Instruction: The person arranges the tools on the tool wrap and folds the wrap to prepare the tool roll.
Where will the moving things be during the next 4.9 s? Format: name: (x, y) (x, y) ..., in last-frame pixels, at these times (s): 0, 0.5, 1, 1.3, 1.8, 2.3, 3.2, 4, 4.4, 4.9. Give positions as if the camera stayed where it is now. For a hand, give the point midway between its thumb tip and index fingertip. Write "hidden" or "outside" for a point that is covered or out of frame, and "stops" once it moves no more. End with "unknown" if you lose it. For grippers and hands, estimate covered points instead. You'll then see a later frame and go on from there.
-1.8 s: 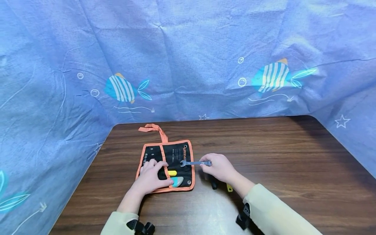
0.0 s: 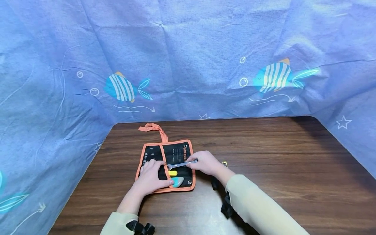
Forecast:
silver wrench: (182, 164) (183, 163) (182, 164) (184, 162) (178, 163) (175, 165) (180, 166) (175, 166) stops
right hand: (186, 166) (190, 164) (188, 164) (190, 162) (184, 163) (179, 166) (192, 167) (182, 168) stops

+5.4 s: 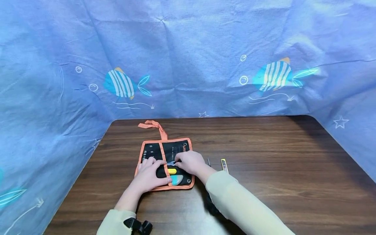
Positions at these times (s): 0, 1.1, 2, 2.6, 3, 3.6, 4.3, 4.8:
yellow utility knife: (224, 166) (224, 166) (242, 169) (228, 161) (203, 158) (177, 157) (170, 156) (174, 155)
left hand: (169, 173) (169, 170) (168, 169) (169, 165) (169, 165) (169, 165) stops
right hand: (175, 165) (215, 165) (239, 173) (231, 165) (208, 160) (182, 157) (176, 157) (184, 156)

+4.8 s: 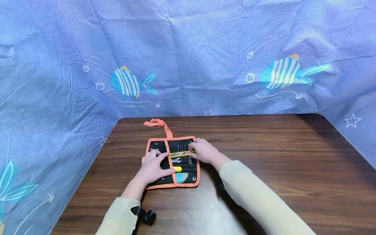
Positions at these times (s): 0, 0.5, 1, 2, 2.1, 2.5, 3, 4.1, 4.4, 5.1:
black screwdriver: hidden hidden hidden hidden hidden hidden hidden (218, 168) (218, 166) (213, 153)
left hand: (172, 163) (173, 162) (174, 162) (175, 163) (174, 164) (174, 164) (174, 164) (174, 163) (173, 162) (173, 155)
right hand: (190, 155) (189, 156) (183, 157) (185, 157) (183, 157) (177, 157) (174, 157) (218, 171) (224, 171) (219, 158)

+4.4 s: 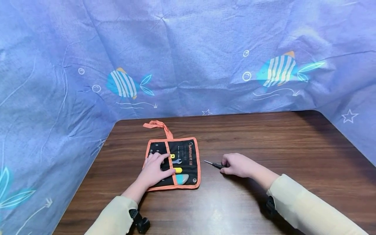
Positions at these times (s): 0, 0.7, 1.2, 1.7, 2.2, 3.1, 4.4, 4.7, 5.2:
black screwdriver: (217, 165) (212, 153) (196, 150) (189, 150) (183, 149) (181, 151) (173, 149) stops
left hand: (172, 163) (172, 156) stops
right hand: (223, 170) (218, 157) (199, 153) (192, 152) (186, 152) (185, 154) (175, 150) (172, 150) (175, 151)

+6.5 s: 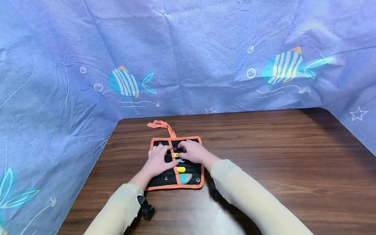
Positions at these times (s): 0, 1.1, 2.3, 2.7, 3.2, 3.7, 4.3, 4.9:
black tool wrap with orange trim: (176, 163) (192, 165) (191, 164) (191, 163) (191, 160) (192, 157) stops
black screwdriver: (176, 149) (191, 149) stops
left hand: (175, 155) (190, 156) (180, 189) (180, 186) (180, 179) (180, 165) (180, 155) (180, 159)
right hand: (177, 152) (198, 155) (206, 188) (205, 186) (206, 178) (206, 163) (206, 154) (200, 163)

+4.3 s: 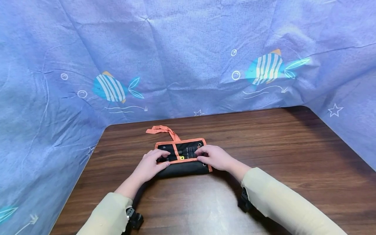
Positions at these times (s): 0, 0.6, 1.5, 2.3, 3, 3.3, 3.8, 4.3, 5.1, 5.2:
left hand: (169, 159) (169, 163) (167, 170) (168, 169) (167, 164) (169, 164) (170, 162) (169, 158) stops
right hand: (196, 157) (190, 165) (192, 167) (191, 166) (190, 164) (190, 162) (190, 160) (188, 156) (188, 152) (188, 152)

